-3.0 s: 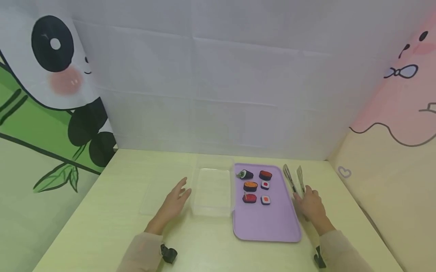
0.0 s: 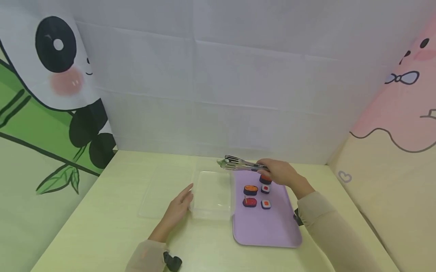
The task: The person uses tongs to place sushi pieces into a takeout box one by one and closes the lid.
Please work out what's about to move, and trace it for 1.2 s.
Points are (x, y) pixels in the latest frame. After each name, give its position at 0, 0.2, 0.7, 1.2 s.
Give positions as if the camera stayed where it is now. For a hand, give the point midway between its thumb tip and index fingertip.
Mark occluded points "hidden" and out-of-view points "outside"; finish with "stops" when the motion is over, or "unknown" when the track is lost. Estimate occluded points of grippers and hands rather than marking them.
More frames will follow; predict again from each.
metal tongs: hidden (234, 169) (226, 170) (224, 172)
green-topped cone sushi roll: hidden (214, 168) (207, 171) (205, 175)

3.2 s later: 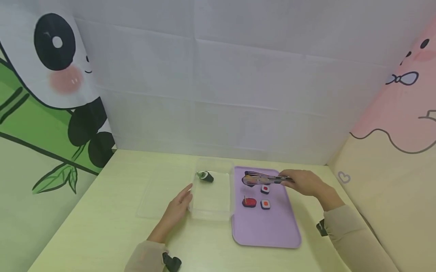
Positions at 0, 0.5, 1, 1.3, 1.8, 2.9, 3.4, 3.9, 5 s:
metal tongs: hidden (243, 174) (227, 177) (225, 180) (227, 177) (276, 198) (272, 200) (272, 199) (249, 185)
orange roe sushi: hidden (222, 177) (208, 183) (207, 187) stops
red-topped sushi with green garnish: (249, 202) (249, 202) (249, 202) (249, 202) (249, 202) (249, 202) (250, 201) (250, 201) (226, 186)

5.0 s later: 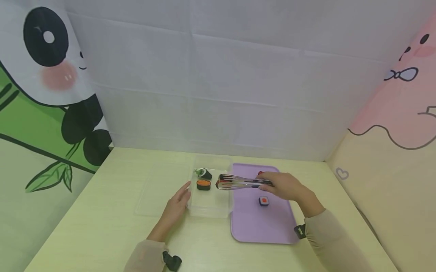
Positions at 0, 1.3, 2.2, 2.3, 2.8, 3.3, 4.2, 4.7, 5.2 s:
metal tongs: (247, 183) (221, 192) (273, 173) (278, 173) (282, 175) (280, 173) (245, 165) (239, 168) (243, 165)
red-topped sushi with green garnish: (223, 184) (201, 198) stops
dark red roe sushi: (264, 176) (264, 176) (264, 176) (264, 176) (263, 176) (261, 173) (226, 166) (221, 169) (222, 178)
right hand: (252, 184) (224, 193) (275, 175) (280, 175) (283, 177) (281, 174) (249, 166) (242, 168) (246, 167)

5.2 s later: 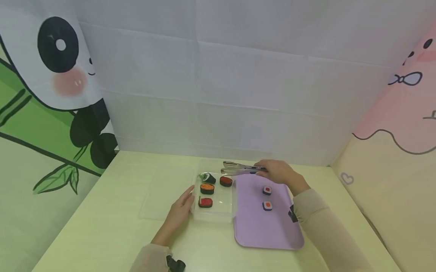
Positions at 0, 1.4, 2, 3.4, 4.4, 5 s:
metal tongs: (247, 168) (288, 190) (285, 189) (246, 180) (278, 187) (290, 203)
maki roll with red center: (267, 190) (267, 190) (264, 188) (225, 182) (225, 189) (225, 189)
right hand: (250, 170) (290, 192) (287, 191) (250, 181) (282, 189) (292, 204)

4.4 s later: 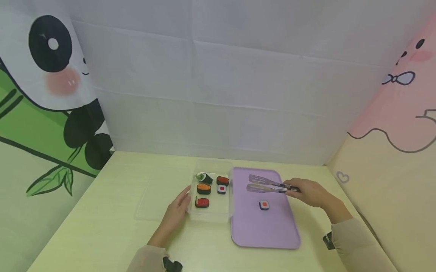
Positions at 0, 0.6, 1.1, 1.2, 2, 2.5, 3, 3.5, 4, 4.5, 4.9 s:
metal tongs: (275, 186) (286, 202) (284, 200) (282, 198) (251, 188) (244, 189) (247, 186) (262, 183) (276, 180) (293, 183) (298, 189)
maki roll with orange center: (264, 205) (264, 205) (260, 201) (259, 198) (228, 189) (221, 192) (221, 215) stops
right hand: (278, 188) (288, 203) (286, 202) (285, 200) (256, 190) (248, 190) (253, 188) (265, 187) (276, 185) (288, 188) (293, 194)

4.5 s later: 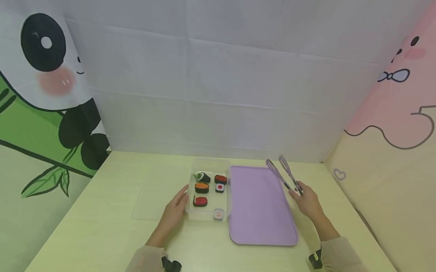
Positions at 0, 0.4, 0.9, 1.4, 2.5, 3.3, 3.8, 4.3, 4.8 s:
metal tongs: (290, 181) (295, 187) (296, 193) (295, 195) stops
right hand: (286, 186) (291, 192) (291, 197) (290, 198) (284, 189) (209, 172) (173, 183) (162, 191) (165, 195)

